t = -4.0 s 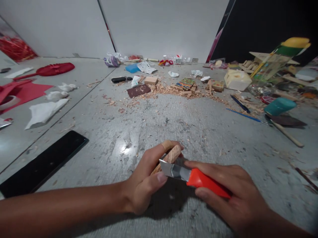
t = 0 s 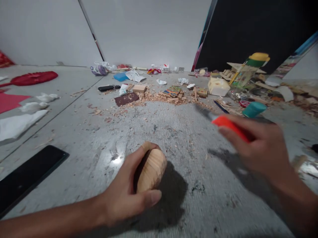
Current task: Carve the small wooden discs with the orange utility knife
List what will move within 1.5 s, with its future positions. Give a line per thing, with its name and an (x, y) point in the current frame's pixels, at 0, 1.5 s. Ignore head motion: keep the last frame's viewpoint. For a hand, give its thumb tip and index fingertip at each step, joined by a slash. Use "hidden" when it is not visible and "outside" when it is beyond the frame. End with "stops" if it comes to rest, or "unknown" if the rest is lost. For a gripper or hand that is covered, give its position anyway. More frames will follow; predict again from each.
small wooden disc: (152, 171) (139, 203)
left hand: (165, 197)/(160, 157) (151, 202)/(144, 150)
right hand: (221, 127)/(217, 121) (215, 128)/(210, 126)

